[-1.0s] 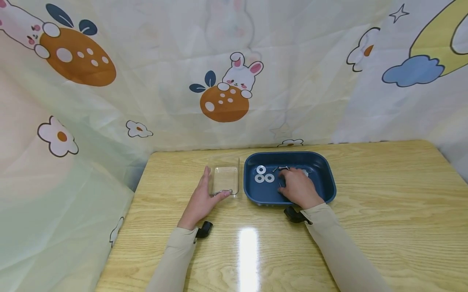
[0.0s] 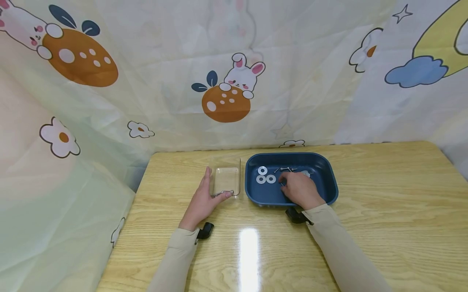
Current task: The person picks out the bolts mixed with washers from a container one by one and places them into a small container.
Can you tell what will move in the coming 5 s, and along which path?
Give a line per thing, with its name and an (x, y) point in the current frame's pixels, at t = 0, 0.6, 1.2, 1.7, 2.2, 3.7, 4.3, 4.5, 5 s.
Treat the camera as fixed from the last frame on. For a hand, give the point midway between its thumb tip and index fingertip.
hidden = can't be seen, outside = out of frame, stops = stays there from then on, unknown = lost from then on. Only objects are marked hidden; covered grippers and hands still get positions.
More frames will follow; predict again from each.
silver metal bolt: (282, 182) (283, 181) (281, 177) (277, 175) (273, 174) (244, 175) (235, 177) (232, 179) (230, 182)
right hand: (283, 185) (284, 183) (282, 179) (278, 176) (273, 173) (243, 176) (233, 181) (231, 181) (229, 184)

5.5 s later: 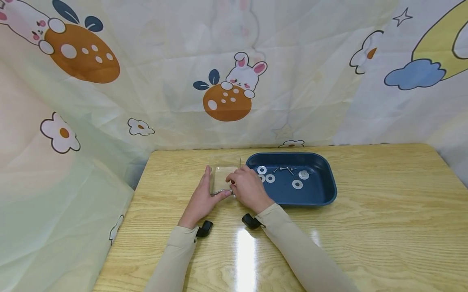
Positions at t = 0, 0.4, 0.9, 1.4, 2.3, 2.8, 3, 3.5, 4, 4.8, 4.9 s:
right hand: (230, 184) (232, 182) (241, 178) (252, 172) (267, 168) (270, 169) (271, 171) (275, 172) (280, 174) stops

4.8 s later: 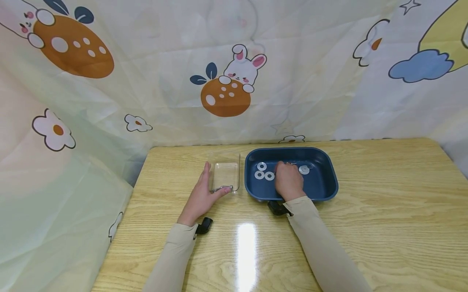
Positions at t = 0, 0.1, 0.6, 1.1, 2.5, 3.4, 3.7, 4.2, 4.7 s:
silver metal bolt: hidden hidden (275, 169) (273, 170) (263, 167) (245, 171) (239, 172) (232, 179) (231, 183)
right hand: (281, 174) (281, 173) (278, 173) (275, 171) (261, 166) (243, 172) (238, 174) (231, 181) (231, 185)

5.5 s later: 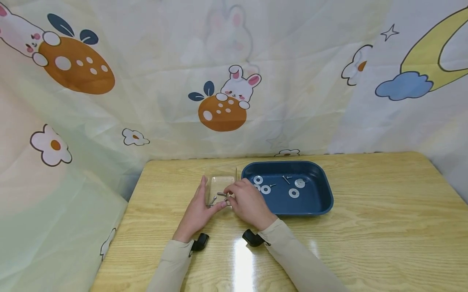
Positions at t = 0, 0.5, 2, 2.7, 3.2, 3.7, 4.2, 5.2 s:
right hand: (227, 196) (234, 192) (267, 186) (271, 187) (273, 189) (275, 190) (278, 190) (271, 182)

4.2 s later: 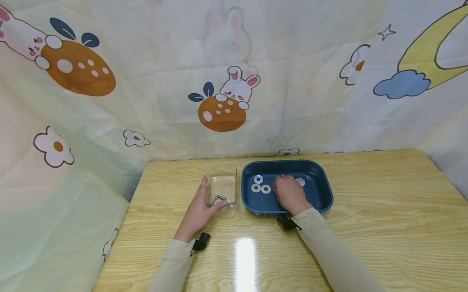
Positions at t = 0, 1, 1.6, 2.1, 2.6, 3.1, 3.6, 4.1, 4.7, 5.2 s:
silver metal bolt: (274, 186) (270, 181) (263, 180) (257, 182) (253, 183) (246, 185) (240, 188) (233, 189) (230, 191) (229, 193)
right hand: (278, 189) (271, 181) (264, 181) (258, 183) (253, 185) (247, 187) (239, 189) (233, 190) (230, 193) (230, 194)

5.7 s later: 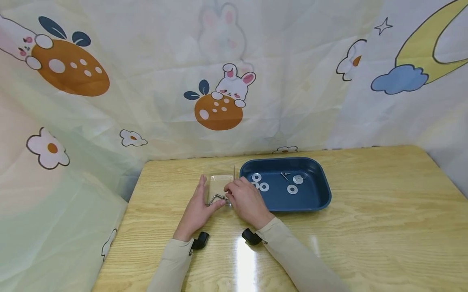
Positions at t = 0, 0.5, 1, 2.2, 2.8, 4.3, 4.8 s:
right hand: (227, 193) (227, 194) (231, 190) (255, 182) (267, 178) (284, 179) (285, 182)

